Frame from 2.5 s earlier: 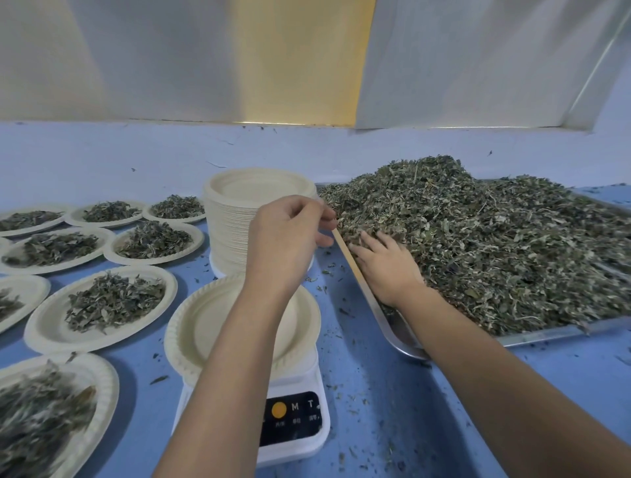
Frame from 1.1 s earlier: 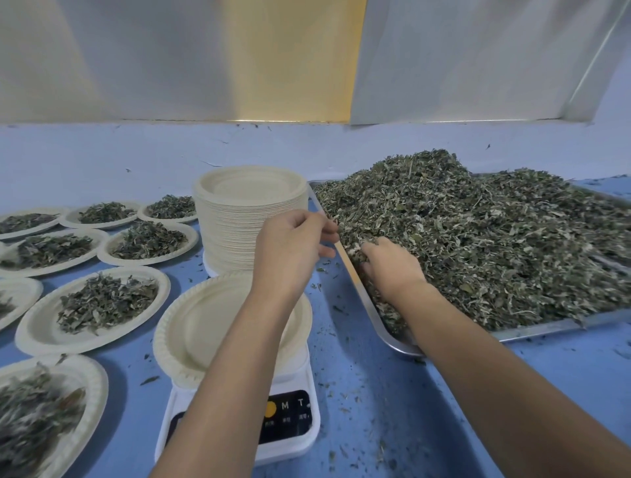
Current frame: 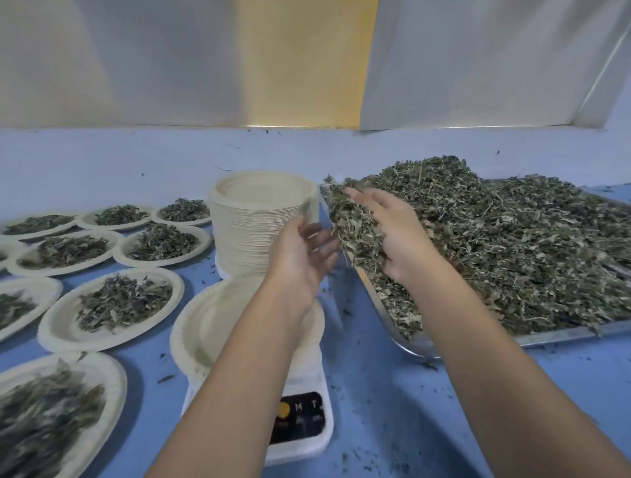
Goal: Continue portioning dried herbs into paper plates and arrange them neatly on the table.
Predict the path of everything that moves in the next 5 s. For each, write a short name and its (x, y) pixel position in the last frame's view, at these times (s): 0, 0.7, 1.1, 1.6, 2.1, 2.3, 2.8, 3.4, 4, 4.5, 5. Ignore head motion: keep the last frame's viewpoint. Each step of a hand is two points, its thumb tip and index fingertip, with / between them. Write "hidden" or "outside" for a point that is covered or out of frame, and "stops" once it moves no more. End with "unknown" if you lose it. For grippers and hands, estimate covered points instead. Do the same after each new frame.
handful of dried herbs: (357, 229) (261, 281) (264, 279) (257, 297) (261, 318) stops
left hand: (304, 217)/(324, 228) (216, 226)/(238, 232) (208, 239)/(227, 244) (183, 231)/(188, 239) (185, 236)/(189, 239) (186, 237)/(190, 240) (184, 238)/(186, 239) (202, 229)/(220, 231) (205, 240)/(217, 219) (225, 215)/(245, 236) (217, 214)/(244, 225)
right hand: (342, 189)/(341, 198) (216, 267)/(221, 270) (213, 253)/(228, 250) (217, 260)/(232, 274) (249, 242)/(242, 264) (257, 243)/(242, 251) (240, 251)/(224, 253) (204, 271)/(201, 249) (256, 252)/(244, 242) (267, 255)/(251, 270) (265, 257)/(255, 245)

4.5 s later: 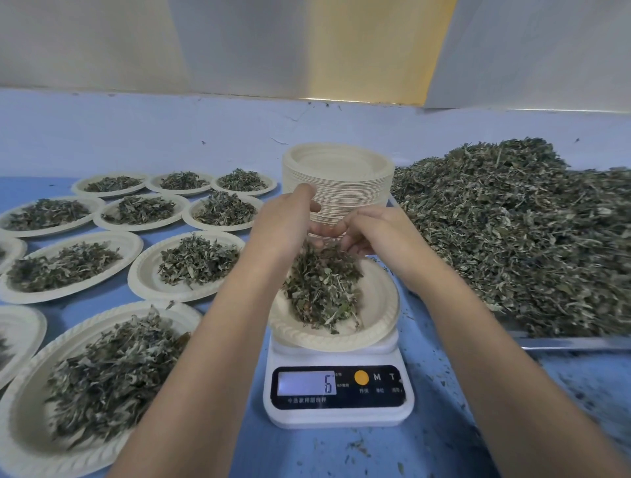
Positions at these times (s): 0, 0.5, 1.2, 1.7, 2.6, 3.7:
left hand: (310, 182)/(325, 206) (304, 180)/(326, 194) (309, 195)/(332, 201) (333, 195)/(356, 200) (371, 198)/(396, 206) (253, 236)/(257, 230)
right hand: (347, 226)/(332, 239) (341, 229)/(335, 215) (342, 232)/(357, 224) (364, 215)/(381, 215) (428, 223)/(420, 225) (373, 242)/(357, 226)

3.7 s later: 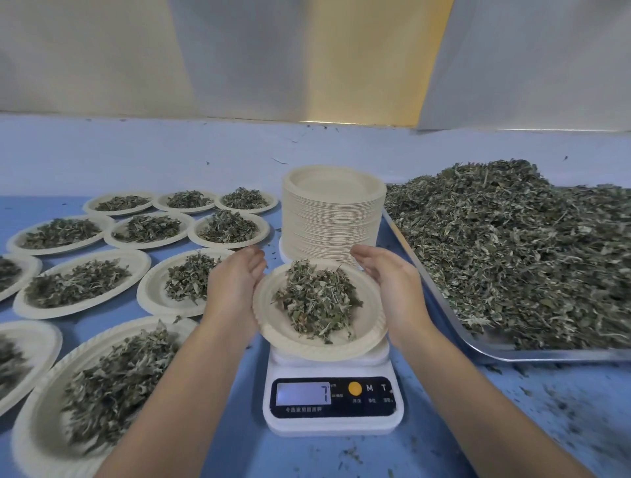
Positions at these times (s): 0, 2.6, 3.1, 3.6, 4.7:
paper plate: (319, 309) hidden outside outside hidden
handful of dried herbs: (317, 299) hidden outside outside hidden
left hand: (254, 255)/(258, 248) outside outside (193, 179)/(213, 169) (264, 210)/(280, 200)

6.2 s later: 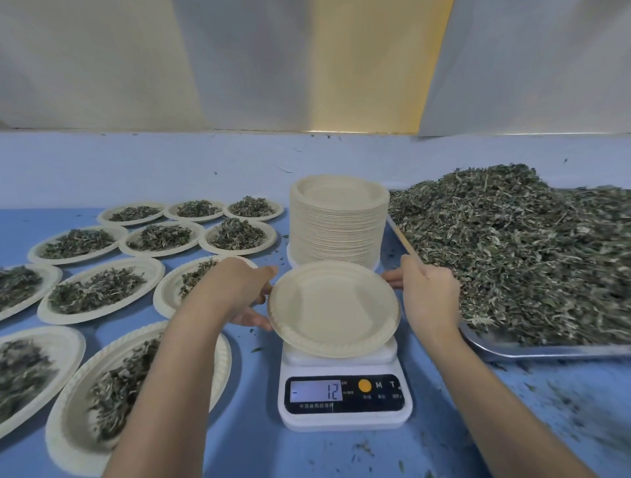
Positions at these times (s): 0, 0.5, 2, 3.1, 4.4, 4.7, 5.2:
handful of dried herbs: hidden hidden hidden hidden hidden (457, 268) (464, 248)
left hand: (275, 266)/(273, 294) (277, 273)/(265, 292) (431, 216)/(453, 226) (415, 215)/(436, 225) (414, 226)/(434, 236) (430, 236)/(434, 239) (429, 238)/(431, 250)
right hand: (408, 257)/(384, 281) (405, 259)/(380, 283) (451, 262)/(477, 254) (431, 251)/(428, 242) (442, 270)/(438, 263) (468, 243)/(468, 243) (486, 239)/(477, 235)

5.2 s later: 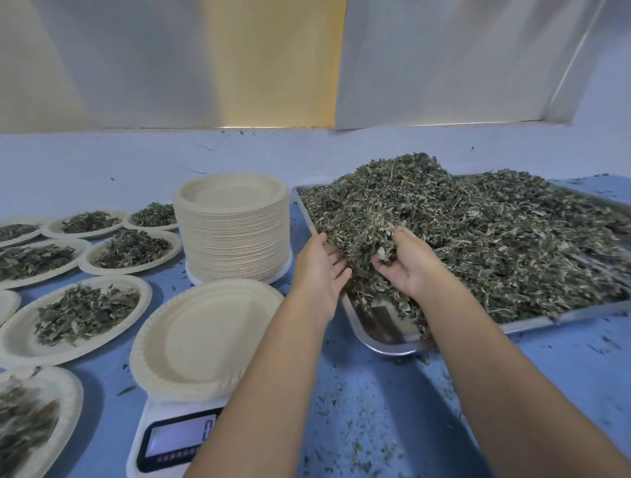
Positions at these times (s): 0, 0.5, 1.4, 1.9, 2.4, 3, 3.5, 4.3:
handful of dried herbs: (367, 241) (305, 212) (150, 282) (148, 304) (135, 302) (127, 312) (113, 331) (130, 355)
left hand: (328, 235)/(337, 247) (283, 221)/(312, 221) (165, 242)/(216, 243) (178, 244)/(195, 257) (158, 247)/(174, 252) (120, 235)/(149, 244) (101, 225)/(124, 235) (106, 225)/(128, 234)
right hand: (387, 230)/(378, 227) (336, 201)/(323, 206) (206, 246)/(196, 249) (173, 271)/(174, 257) (175, 269)/(177, 261) (206, 294)/(211, 282) (193, 295)/(200, 275) (213, 235)/(208, 244)

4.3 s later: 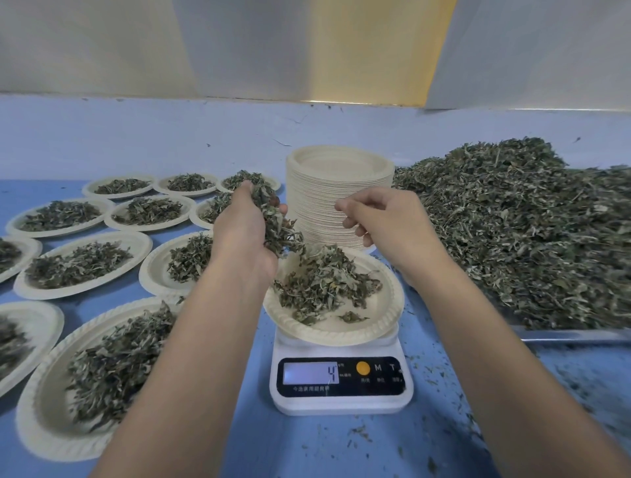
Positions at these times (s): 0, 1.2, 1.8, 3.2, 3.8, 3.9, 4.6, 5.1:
left hand: (246, 181)/(268, 191) (261, 185)/(281, 195) (241, 190)/(264, 198) (264, 201)/(296, 204) (299, 193)/(310, 197) (303, 181)/(316, 196) (265, 191)/(278, 199) (259, 190)/(271, 199)
right hand: (339, 200)/(335, 208) (293, 254)/(309, 252) (314, 283)/(330, 275) (300, 229)/(301, 218) (313, 224)/(310, 213) (314, 223)/(312, 213) (322, 230)/(318, 221) (325, 273)/(320, 269)

